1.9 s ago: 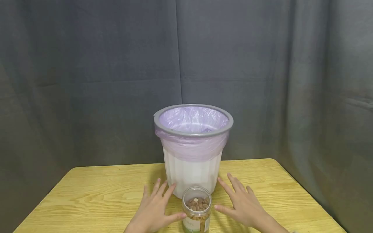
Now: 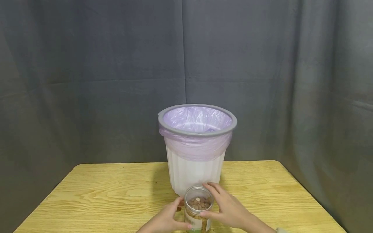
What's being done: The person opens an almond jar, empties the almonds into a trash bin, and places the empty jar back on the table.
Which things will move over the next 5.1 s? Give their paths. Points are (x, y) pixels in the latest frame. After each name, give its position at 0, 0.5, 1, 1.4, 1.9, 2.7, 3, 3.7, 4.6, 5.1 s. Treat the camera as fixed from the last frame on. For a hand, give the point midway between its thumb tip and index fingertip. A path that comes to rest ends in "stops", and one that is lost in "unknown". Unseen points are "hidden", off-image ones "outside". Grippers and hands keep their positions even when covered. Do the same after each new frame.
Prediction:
clear plastic jar lid: (199, 198) (199, 198) (198, 198) (198, 199) (198, 199) (199, 199) (199, 199) (201, 203) (205, 207) (208, 209)
left hand: (191, 204) (192, 203) (195, 201) (196, 202) (197, 202) (197, 203) (197, 204) (196, 209) (198, 213) (202, 215)
right hand: (202, 192) (197, 193) (192, 194) (191, 195) (191, 194) (192, 194) (193, 194) (195, 196) (198, 200) (197, 200)

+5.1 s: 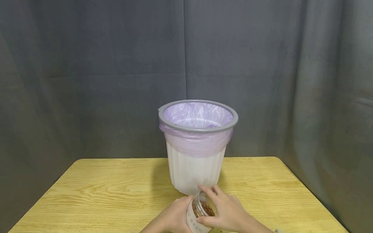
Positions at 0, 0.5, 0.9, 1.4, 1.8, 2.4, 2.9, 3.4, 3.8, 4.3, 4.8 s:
clear plastic jar lid: (208, 205) (208, 206) (209, 207) (208, 212) (207, 211) (208, 205) (209, 207) stops
right hand: (197, 196) (197, 198) (199, 198) (199, 205) (198, 205) (199, 198) (199, 199) (202, 204) (201, 214) (199, 198) (200, 200)

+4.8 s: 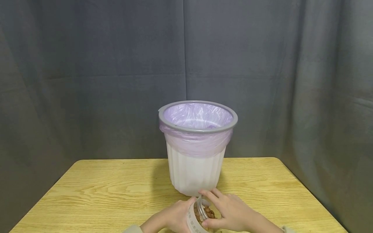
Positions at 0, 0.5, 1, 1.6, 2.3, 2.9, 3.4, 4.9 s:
right hand: (200, 200) (201, 207) (203, 213) (201, 200) (201, 197) (201, 199) (201, 201) (199, 198)

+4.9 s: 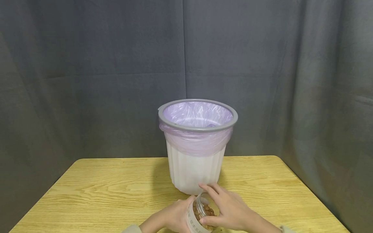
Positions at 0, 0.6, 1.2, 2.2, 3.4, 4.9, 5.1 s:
clear plastic jar lid: (209, 205) (210, 206) (210, 206) (212, 206) (218, 209) (225, 215) (228, 216)
right hand: (199, 196) (199, 199) (200, 200) (204, 200) (211, 203) (220, 209) (223, 209)

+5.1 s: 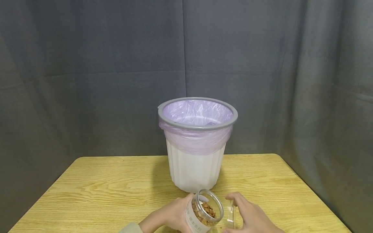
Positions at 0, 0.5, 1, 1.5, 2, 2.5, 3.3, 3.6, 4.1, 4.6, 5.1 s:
clear plastic jar lid: (227, 214) (233, 217) (232, 219) (232, 219) (231, 220) (230, 222) stops
right hand: (222, 207) (226, 209) (229, 213) (232, 218) (234, 222) (236, 224) (235, 229) stops

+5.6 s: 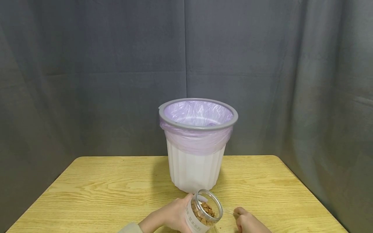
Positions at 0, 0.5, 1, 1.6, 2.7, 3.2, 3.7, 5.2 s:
right hand: (235, 229) (235, 230) (233, 229) (227, 223) (232, 187) (235, 166) (237, 153) (231, 121)

